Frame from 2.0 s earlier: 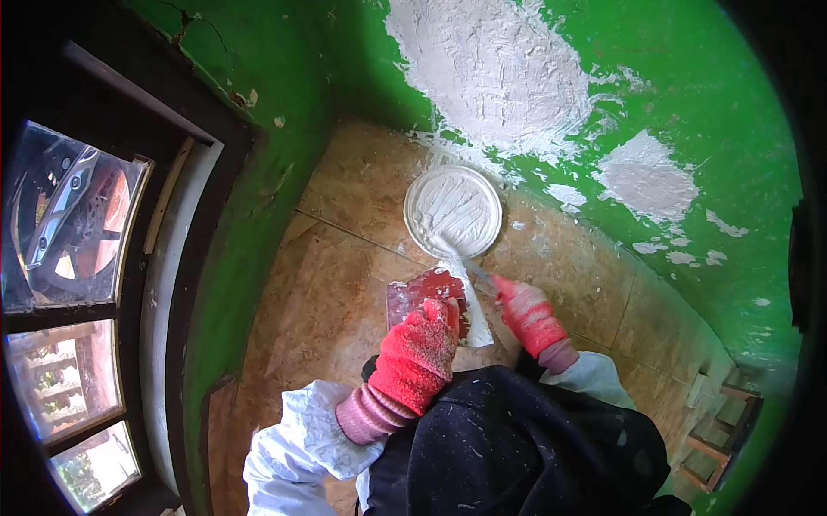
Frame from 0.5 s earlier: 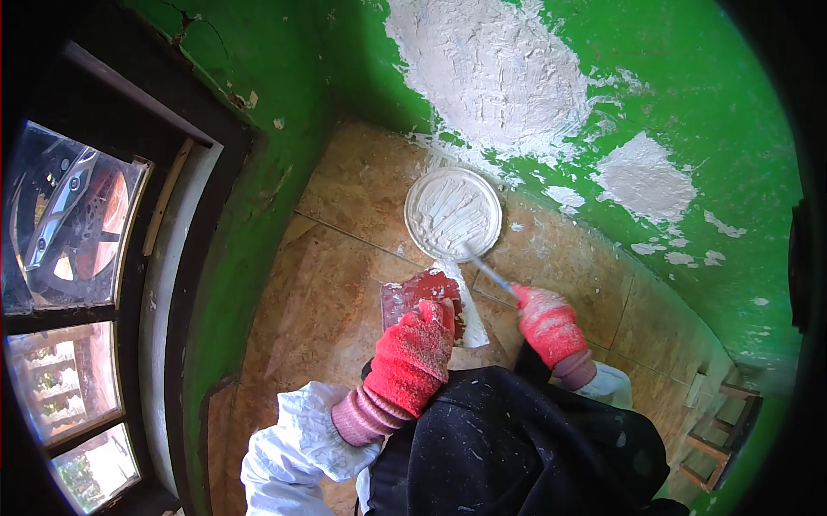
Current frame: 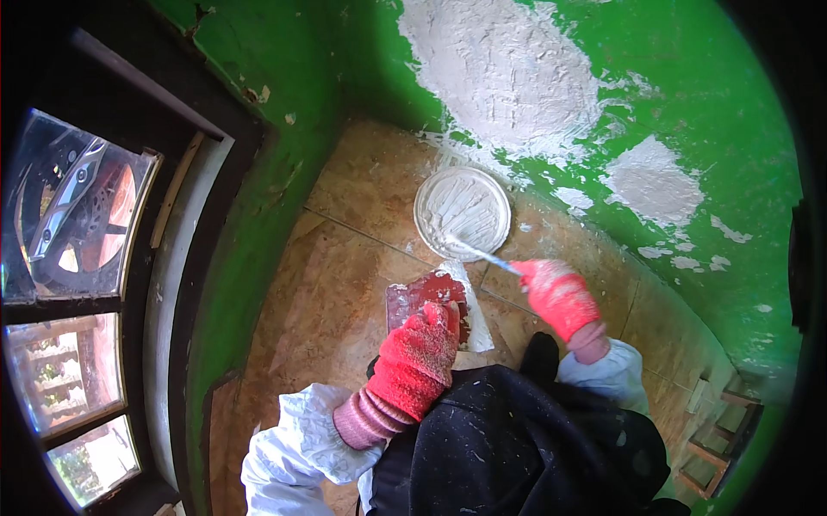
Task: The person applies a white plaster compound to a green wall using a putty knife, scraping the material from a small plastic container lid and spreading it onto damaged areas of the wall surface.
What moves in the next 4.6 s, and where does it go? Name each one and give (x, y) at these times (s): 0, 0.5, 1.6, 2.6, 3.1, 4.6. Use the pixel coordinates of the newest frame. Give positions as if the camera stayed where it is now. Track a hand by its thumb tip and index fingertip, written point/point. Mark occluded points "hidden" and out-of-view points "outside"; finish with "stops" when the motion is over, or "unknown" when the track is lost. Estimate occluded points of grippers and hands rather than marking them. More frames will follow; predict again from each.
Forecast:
red plastic putty scraper: (437, 302) (428, 302) (439, 300) (437, 297) (435, 296) (432, 281)
thin metal knife with blue marks: (485, 255) (501, 239) (480, 227) (462, 220) (462, 215) (476, 230)
left hand: (441, 347)/(449, 307) (441, 344)/(444, 308) (448, 341)/(453, 305) (447, 345)/(449, 305) (460, 315)/(442, 316) (441, 325)/(446, 280)
right hand: (525, 280)/(516, 272) (527, 279)/(519, 268) (512, 256)/(503, 243) (507, 243)/(489, 228) (508, 232)/(492, 219) (515, 266)/(502, 250)

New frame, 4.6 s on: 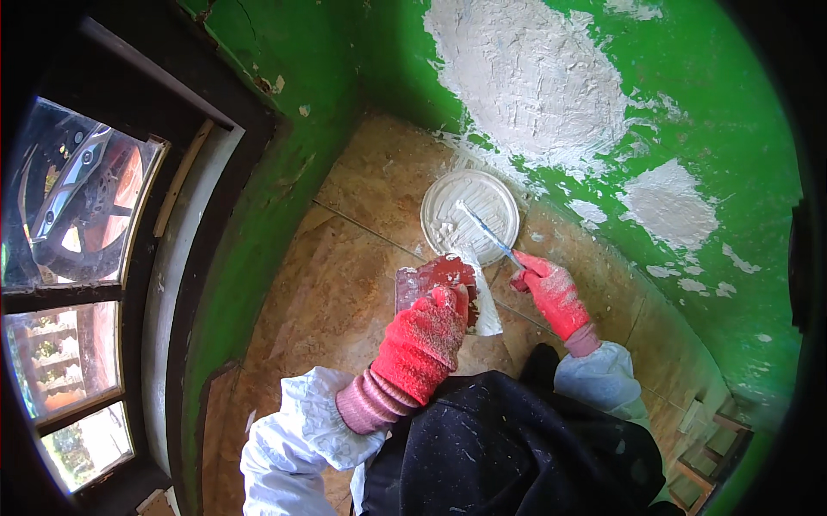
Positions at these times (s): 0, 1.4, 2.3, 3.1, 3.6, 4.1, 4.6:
red plastic putty scraper: (445, 286) (418, 265) (435, 288) (472, 266) (486, 252) (517, 199) (519, 222)
thin metal knife with blue marks: (491, 236) (478, 244) (497, 238) (516, 318) stops
left hand: (449, 331)/(459, 287) (419, 305)/(428, 270) (446, 333)/(445, 290) (481, 290)/(473, 278) (480, 263)/(486, 262) (456, 260)/(440, 255) (437, 246)/(426, 234)
right hand: (527, 276)/(515, 259) (534, 268)/(518, 254) (530, 273)/(525, 258) (532, 271)/(543, 240) (533, 272)/(522, 250) (544, 222)/(536, 214) (549, 218)/(547, 196)

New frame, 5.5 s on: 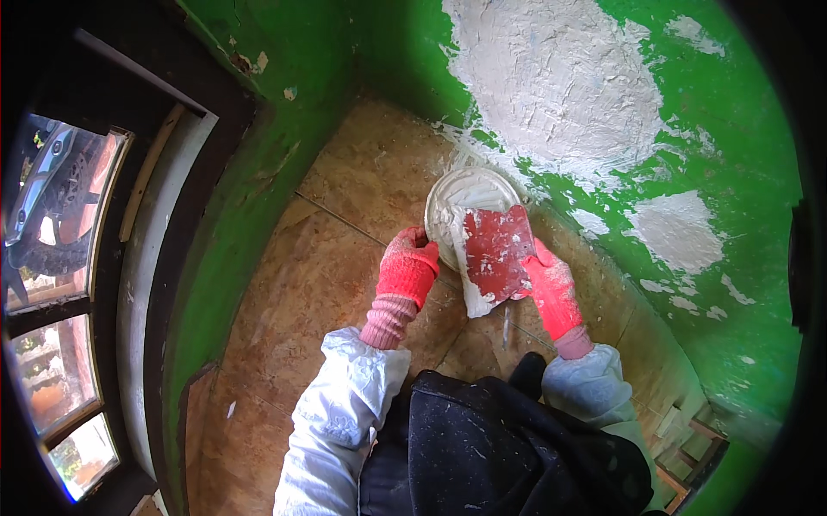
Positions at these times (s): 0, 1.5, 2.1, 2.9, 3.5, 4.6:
red plastic putty scraper: (494, 255) (496, 257) (497, 264) (488, 261) (510, 245) (619, 73)
round white plastic lid: (470, 217) (484, 216) (489, 213) (490, 213) (463, 225) (463, 225)
left hand: (435, 241)/(431, 237) (450, 239)/(449, 234) (457, 247)/(456, 232) (454, 244)/(458, 234) (469, 321)/(455, 289) (546, 267)/(543, 229)
right hand: (526, 258)/(526, 236) (524, 267)/(522, 243) (524, 274)/(519, 254) (516, 274)/(506, 256) (522, 277)/(520, 251) (624, 147)/(621, 128)

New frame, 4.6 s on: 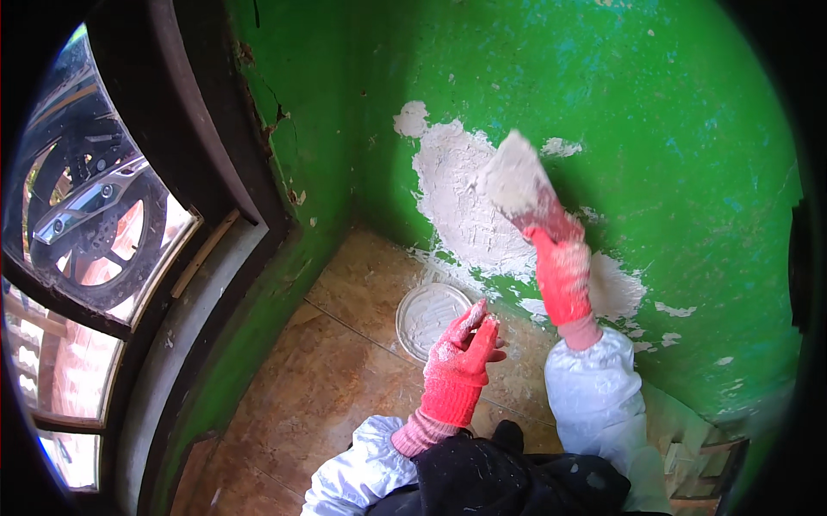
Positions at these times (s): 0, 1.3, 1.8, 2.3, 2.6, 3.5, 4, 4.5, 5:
red plastic putty scraper: (527, 191) (563, 197) (557, 195) (542, 188) (523, 186) (534, 181) (555, 194) (568, 200) (517, 213)
left hand: (486, 324)/(485, 305) (479, 331)/(484, 318) (489, 332)/(493, 321) (487, 333)/(491, 326) (498, 335)/(502, 329) (494, 338)/(497, 332) (497, 341)/(498, 333) (500, 343)/(502, 335) (493, 343)/(495, 335)
right hand: (536, 240)/(533, 228) (572, 223)/(568, 225) (570, 221)/(569, 223) (540, 221)/(542, 229) (556, 227)/(564, 228) (547, 227)/(549, 224) (563, 231)/(566, 236) (576, 234)/(577, 232) (527, 252)/(533, 254)

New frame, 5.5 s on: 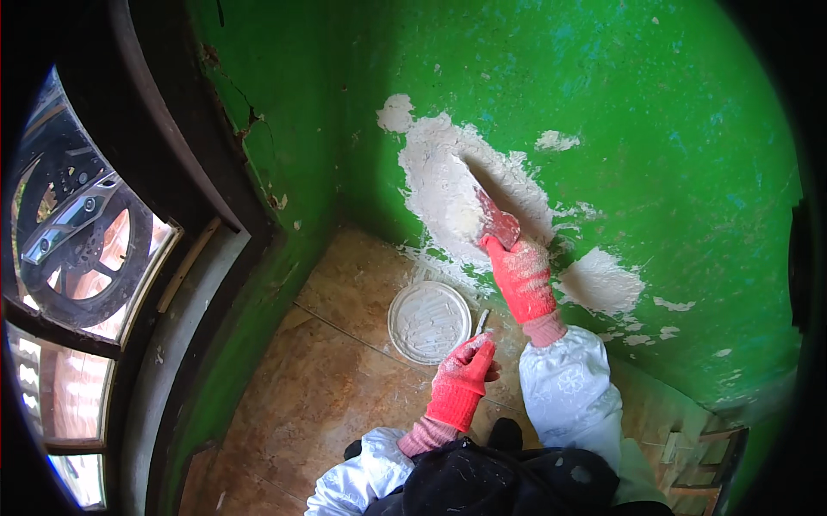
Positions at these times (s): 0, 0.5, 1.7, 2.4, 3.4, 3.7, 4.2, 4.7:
red plastic putty scraper: (481, 210) (476, 214) (425, 347) (401, 367) (413, 355) (419, 354) (417, 350) (432, 342)
thin metal knife with blue marks: (482, 322) (482, 322) (482, 322) (475, 338) (418, 357) (441, 346) (436, 345) (428, 342)
left hand: (490, 345)/(492, 338) (488, 346)/(492, 340) (469, 385)/(459, 361) (414, 404)/(407, 385) (426, 373)/(423, 369) (432, 373)/(431, 368) (430, 367)/(431, 364) (441, 360)/(439, 361)
right hand: (498, 241)/(503, 246) (499, 249)/(508, 249) (455, 382)/(444, 356) (463, 379)/(475, 381) (460, 399)/(450, 375) (468, 390)/(462, 367) (471, 396)/(466, 369) (463, 389)/(456, 364)

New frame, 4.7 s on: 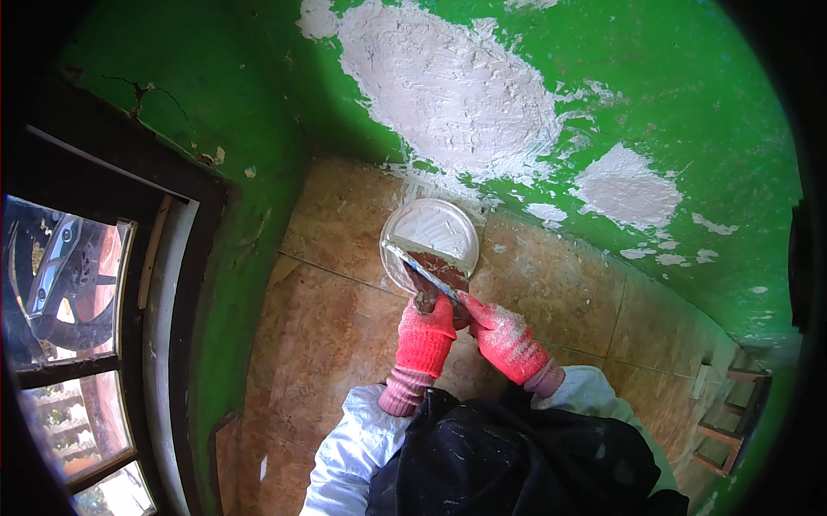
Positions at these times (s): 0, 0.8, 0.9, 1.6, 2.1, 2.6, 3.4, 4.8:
red plastic putty scraper: (432, 272) (413, 276) (415, 276) (394, 272) (404, 270) (416, 283) (429, 304) (423, 298)
thin metal knife with blue marks: (425, 273) (434, 268) (442, 267) (466, 260) (475, 267) (491, 248) (465, 245) (471, 277)
left hand: (443, 293)/(443, 292) (430, 297)/(432, 290) (429, 298)/(430, 290) (410, 295)/(413, 289) (412, 298)/(416, 295) (394, 340)/(409, 284) (406, 344)/(416, 312) (391, 327)/(397, 300)
right hand: (473, 324)/(461, 296) (478, 323)/(467, 297) (479, 320)/(468, 295) (496, 311)/(486, 289) (502, 307)/(481, 296) (518, 305)/(503, 283) (504, 287)/(494, 270) (490, 309)/(477, 297)

